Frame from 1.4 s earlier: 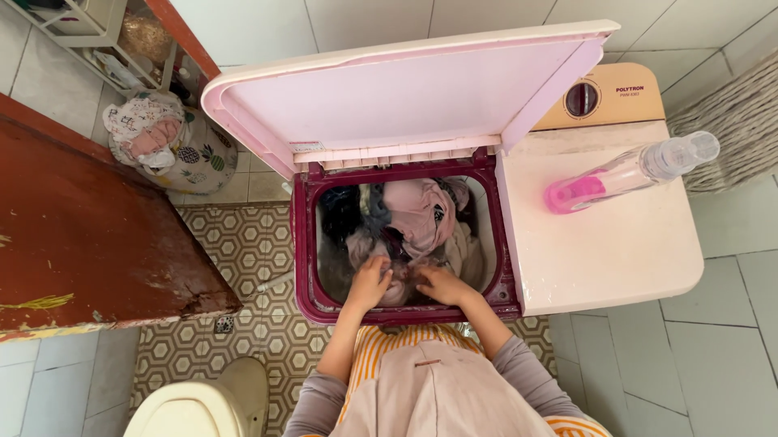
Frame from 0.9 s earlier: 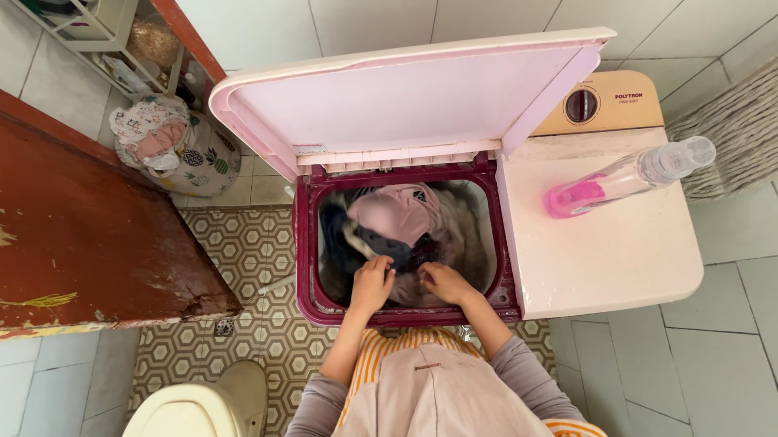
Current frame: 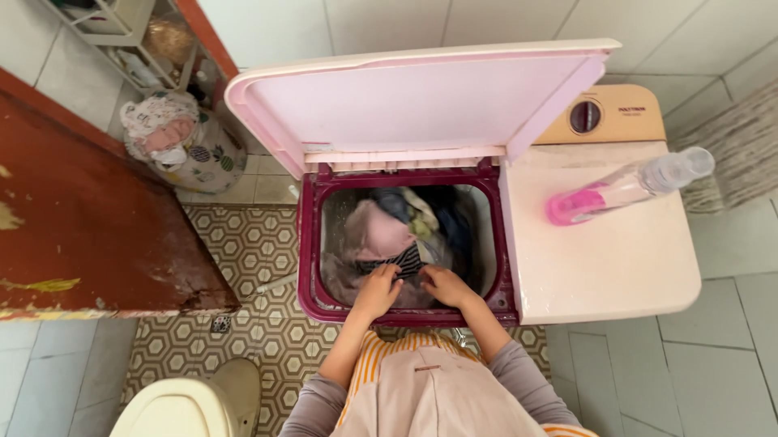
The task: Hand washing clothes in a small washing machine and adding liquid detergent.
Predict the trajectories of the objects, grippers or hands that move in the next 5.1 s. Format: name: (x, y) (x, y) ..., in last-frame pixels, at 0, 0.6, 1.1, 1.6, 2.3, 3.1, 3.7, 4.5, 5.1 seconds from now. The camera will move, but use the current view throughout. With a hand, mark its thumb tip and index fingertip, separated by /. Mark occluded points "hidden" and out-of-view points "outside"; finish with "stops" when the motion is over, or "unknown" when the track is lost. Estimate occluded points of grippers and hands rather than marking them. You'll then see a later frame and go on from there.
dark blue garment: (455, 231) (455, 231) (455, 231) (455, 231) (455, 231) (455, 231) (359, 221) (438, 156) (424, 209)
left hand: (402, 280)/(398, 270) (401, 281)/(399, 270) (400, 280)/(399, 270) (399, 280)/(397, 269) (399, 278)/(397, 269) (358, 280)/(357, 271) (364, 266)/(362, 259) (419, 154)/(421, 113) (404, 199)/(411, 161)
right hand: (421, 285)/(420, 273) (421, 286)/(421, 272) (422, 286)/(419, 274) (421, 287)/(419, 275) (421, 286)/(420, 275) (358, 224)/(337, 196) (382, 270)/(382, 249) (447, 151)/(462, 121) (431, 194)/(452, 164)

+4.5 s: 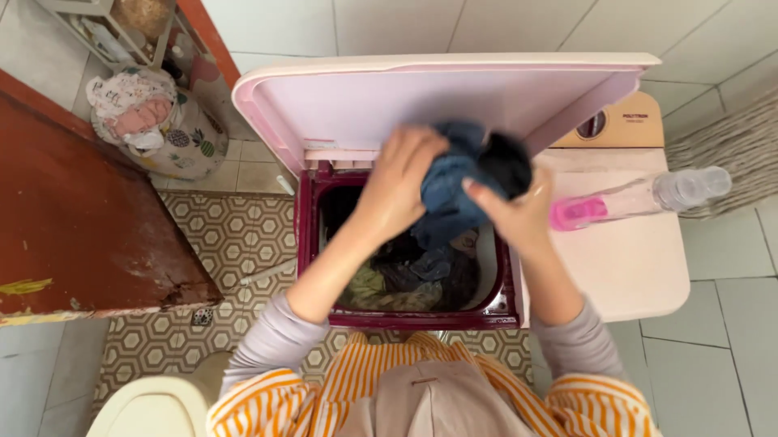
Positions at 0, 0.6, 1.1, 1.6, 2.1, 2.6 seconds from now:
dark blue garment: (455, 182) (452, 232) (454, 221) (464, 188) (465, 213) (474, 242)
left hand: (438, 182)/(444, 144) (410, 216)/(420, 177) (384, 189)/(386, 174) (415, 135)/(402, 109) (410, 179)/(395, 159) (407, 227)/(397, 212)
right hand: (469, 184)/(486, 152) (438, 211)/(459, 179) (437, 269)/(448, 224) (479, 203)/(476, 186) (472, 182)/(467, 162) (430, 258)/(445, 211)

